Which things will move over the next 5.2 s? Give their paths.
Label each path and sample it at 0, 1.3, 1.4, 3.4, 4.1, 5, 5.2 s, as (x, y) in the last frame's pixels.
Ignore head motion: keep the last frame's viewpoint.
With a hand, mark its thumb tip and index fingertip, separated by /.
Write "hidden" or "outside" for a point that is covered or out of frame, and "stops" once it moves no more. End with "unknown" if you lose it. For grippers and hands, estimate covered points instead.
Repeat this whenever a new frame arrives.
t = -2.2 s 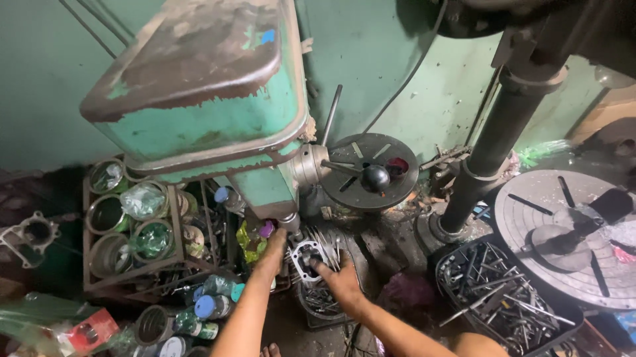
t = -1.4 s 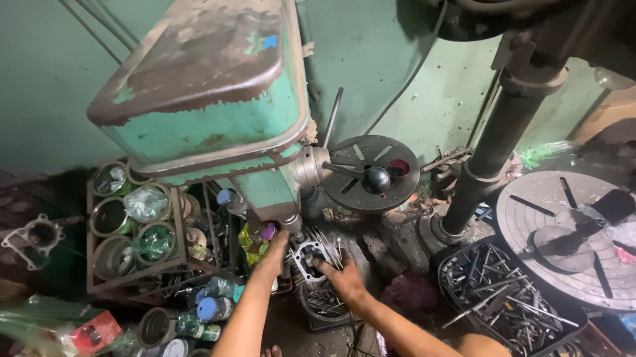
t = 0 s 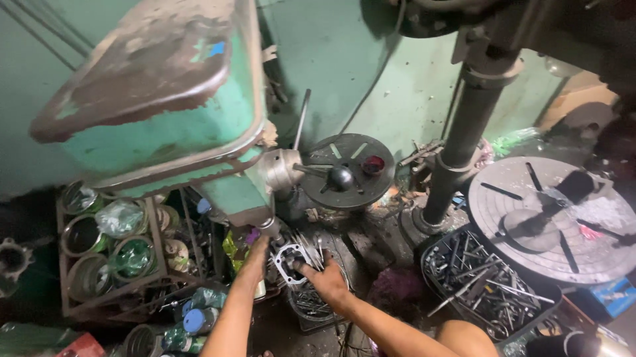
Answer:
finned metal cylinder head: (296, 261) (297, 260) (296, 261) (271, 267) (293, 262) stops
left hand: (269, 231)/(280, 231) (263, 232)/(266, 233) (261, 239)/(260, 239) (383, 183)/(378, 170) (241, 270)/(229, 272) (253, 266)/(266, 263) (246, 260)/(260, 258)
right hand: (298, 266)/(317, 256) (298, 266)/(320, 253) (299, 266)/(317, 253) (303, 322)/(316, 301) (298, 268)/(314, 254) (298, 266)/(320, 257) (296, 267)/(327, 253)

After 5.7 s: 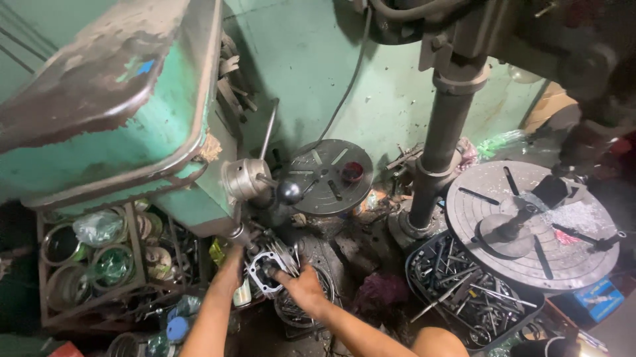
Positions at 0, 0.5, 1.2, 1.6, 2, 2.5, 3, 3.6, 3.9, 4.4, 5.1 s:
finned metal cylinder head: (270, 269) (280, 265) stops

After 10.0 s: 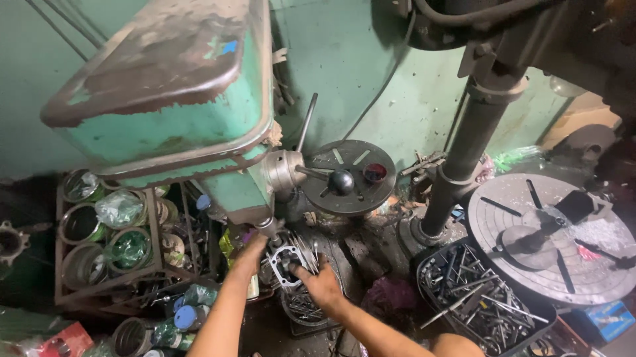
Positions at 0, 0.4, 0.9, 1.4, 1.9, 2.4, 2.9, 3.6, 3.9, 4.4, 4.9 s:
left hand: (277, 224)/(276, 221) (275, 224)/(276, 224) (283, 227)/(275, 221) (283, 226)/(275, 225) (283, 229)/(272, 225) (280, 228)/(271, 223) (274, 224)/(266, 219) (275, 221)/(264, 220) (276, 223)/(263, 218) (277, 225)/(265, 221) (278, 227)/(263, 224)

